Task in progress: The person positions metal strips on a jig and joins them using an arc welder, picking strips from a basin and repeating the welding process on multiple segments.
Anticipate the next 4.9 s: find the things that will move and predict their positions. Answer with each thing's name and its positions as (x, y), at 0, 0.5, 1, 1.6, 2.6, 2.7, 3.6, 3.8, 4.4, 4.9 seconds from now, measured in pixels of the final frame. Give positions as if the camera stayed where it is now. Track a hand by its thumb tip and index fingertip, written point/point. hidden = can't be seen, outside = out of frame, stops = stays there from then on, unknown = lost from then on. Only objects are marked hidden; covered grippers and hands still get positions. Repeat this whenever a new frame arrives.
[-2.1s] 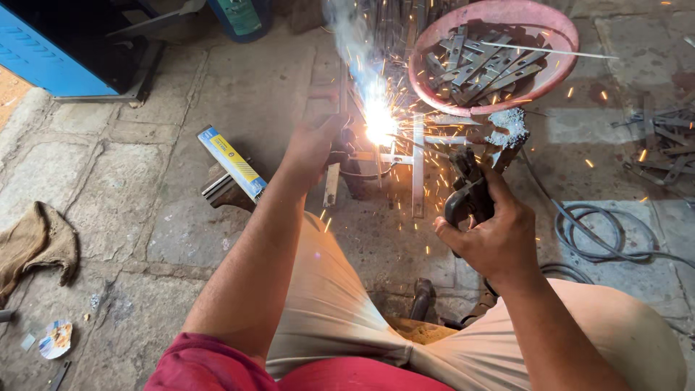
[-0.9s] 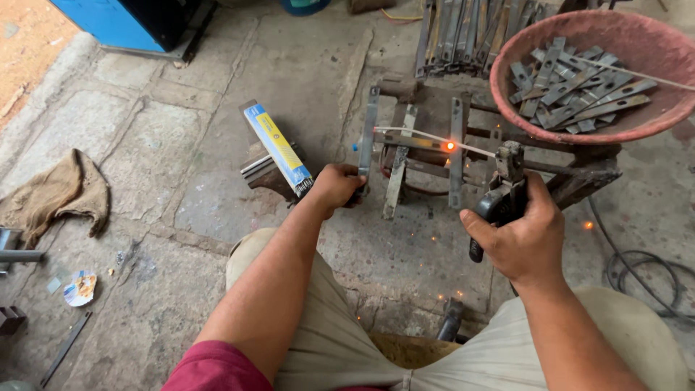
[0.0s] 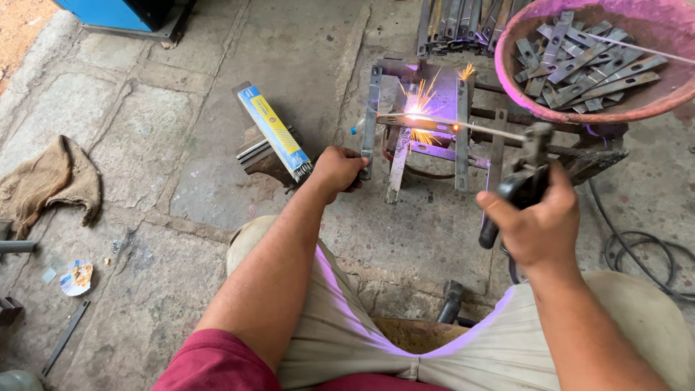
black electrode holder with welding rod: (521, 185) (489, 205) (507, 199) (527, 200) (499, 202) (499, 202) (508, 198) (512, 196) (536, 191) outside
left hand: (367, 161)/(365, 166) (367, 155)/(367, 161) (365, 153)/(364, 159) (365, 154)/(366, 159) (371, 160)/(368, 168) (371, 155)/(368, 162) (371, 156)/(370, 163) (373, 156)/(368, 162) (377, 154)/(377, 159) (376, 148)/(376, 157)
right hand: (483, 196)/(516, 178) (457, 227)/(487, 188) (471, 210)/(505, 183) (513, 186)/(526, 182) (463, 213)/(496, 194) (464, 213)/(495, 196) (473, 212)/(505, 191) (478, 209)/(507, 190) (503, 192)/(532, 172) outside

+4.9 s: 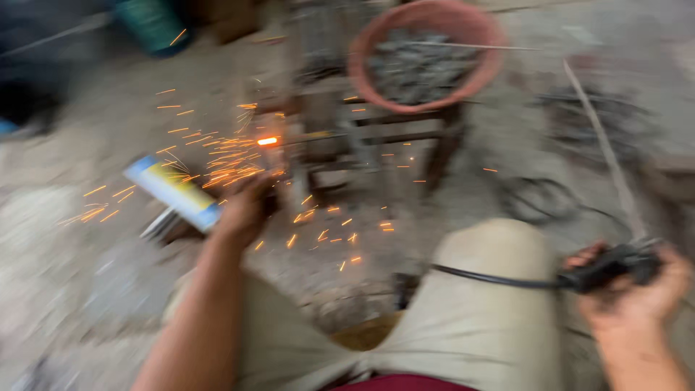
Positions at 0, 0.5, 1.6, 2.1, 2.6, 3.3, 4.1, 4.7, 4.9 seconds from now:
black electrode holder with welding rod: (610, 268) (612, 358) hidden hidden hidden hidden hidden hidden hidden
H-shaped welded metal bracket: (315, 138) (583, 149) stops
long rusty slotted metal strip: hidden hidden hidden hidden (321, 30) (327, 176) (324, 196) (287, 169) (289, 174)
long grey slotted metal strip: hidden hidden hidden hidden hidden (339, 201) (325, 207) (354, 186) (360, 174)
left hand: (267, 177)/(270, 186) (547, 191)/(545, 178) (337, 257)/(347, 228) unknown
right hand: (667, 251)/(607, 249) (605, 347)/(581, 387) (310, 89)/(324, 86) (298, 67)/(318, 54) (318, 57)/(321, 40) (346, 219)/(359, 196) (339, 216)/(337, 195) (350, 208)/(356, 185) (351, 195)/(356, 175)

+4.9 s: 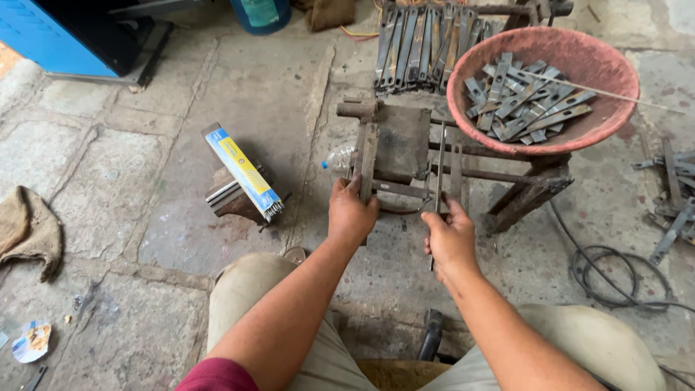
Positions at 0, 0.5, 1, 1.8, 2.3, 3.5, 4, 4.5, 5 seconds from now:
long grey slotted metal strip: (439, 195) (441, 192) (441, 190) (438, 190) (438, 192) (469, 195) (458, 197) (457, 195) (461, 191)
left hand: (373, 197)/(358, 175) (373, 199)/(360, 176) (373, 198)/(361, 176) (374, 199)/(361, 176) (375, 198)/(362, 176) (354, 160)/(344, 150) (359, 164)/(353, 154) stops
right hand: (426, 215)/(434, 195) (428, 213)/(437, 193) (430, 212)/(441, 194) (426, 212)/(439, 191) (426, 213)/(438, 192) (461, 215)/(478, 191) (448, 216)/(467, 195) (449, 219)/(466, 198) (455, 212)/(479, 189)

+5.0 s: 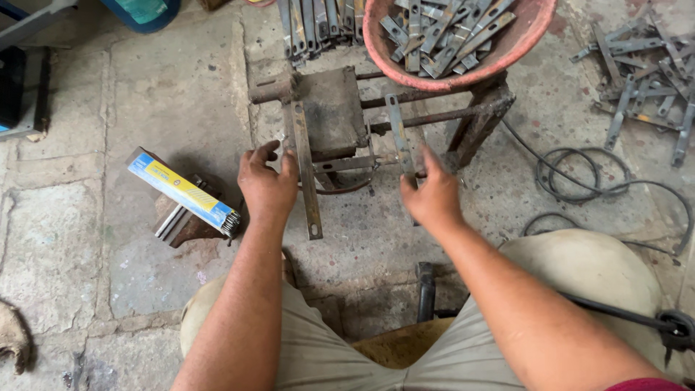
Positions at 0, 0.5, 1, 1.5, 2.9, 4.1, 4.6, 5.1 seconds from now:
short grey slotted metal strip: hidden hidden hidden (445, 31) (369, 137) (352, 169) (358, 169) (352, 168)
left hand: (287, 153)/(276, 144) (284, 149)/(274, 141) (282, 141)/(273, 132) (289, 127)/(282, 117) (334, 157)/(341, 134) (331, 180)/(345, 162) (282, 147)/(256, 108) (308, 176)/(321, 130)
right hand: (404, 175)/(421, 143) (405, 205)/(422, 155) (406, 196)/(424, 144) (429, 57)/(467, 11) (467, 139)/(477, 113) (449, 143)/(459, 117) (483, 108)/(490, 57) (391, 179)/(365, 125)

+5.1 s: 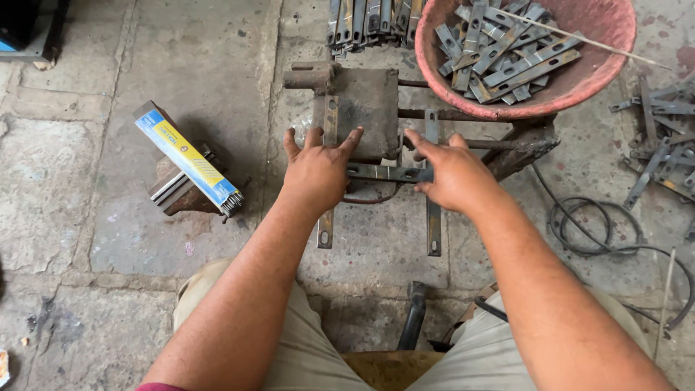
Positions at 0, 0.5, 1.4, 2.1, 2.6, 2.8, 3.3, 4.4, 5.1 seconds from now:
black electrode holder with welding rod: hidden hidden outside outside (635, 341) (635, 344) (612, 336) (630, 337) (634, 331)
short grey slotted metal strip: (382, 173) (380, 171) (388, 159) (380, 160) (381, 163) (382, 164) (384, 166) (388, 166) (388, 162)
left hand: (334, 172)/(359, 127) (326, 169)/(360, 125) (390, 195)/(395, 171) (394, 183)/(389, 172) (384, 191)/(386, 178) (384, 192)/(387, 177) (384, 193)/(388, 178) (390, 194)/(390, 178) (392, 208)/(391, 179)
right hand: (421, 193)/(407, 130) (420, 189)/(401, 135) outside outside (572, 326)/(621, 308) (564, 331)/(622, 300) (554, 324)/(606, 304) (571, 325)/(610, 311) (578, 319)/(615, 302)

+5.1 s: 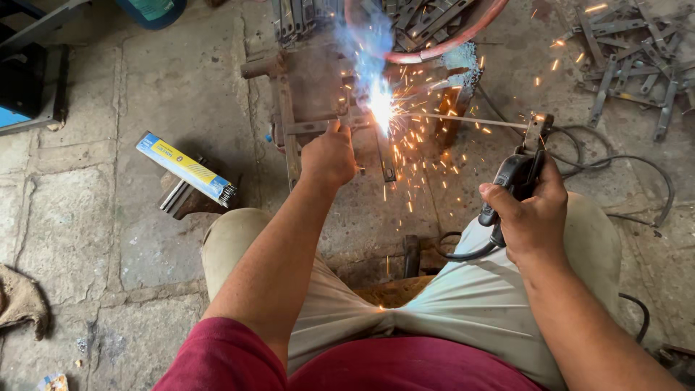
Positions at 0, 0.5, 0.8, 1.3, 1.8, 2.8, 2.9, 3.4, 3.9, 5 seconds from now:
black electrode holder with welding rod: (518, 176) (519, 175) (518, 177) (524, 173) (355, 220) (238, 229) (236, 228) (234, 229) (234, 227) (297, 148)
left hand: (349, 162)/(342, 139) (344, 155)/(343, 137) (344, 156)/(343, 135) (344, 164)/(342, 137) (354, 172)/(343, 130) (351, 151)/(340, 115) (356, 150)/(336, 116) (349, 145)/(332, 116) (352, 155)/(331, 115) (351, 165)/(340, 123)
right hand: (486, 187)/(511, 167) (488, 186)/(512, 162) (487, 187)/(513, 166) (487, 184)/(514, 157) (355, 238)/(372, 172) (254, 252)/(231, 200) (252, 253)/(226, 199) (246, 253)/(223, 198) (244, 251)/(228, 196) (305, 159)/(314, 135)

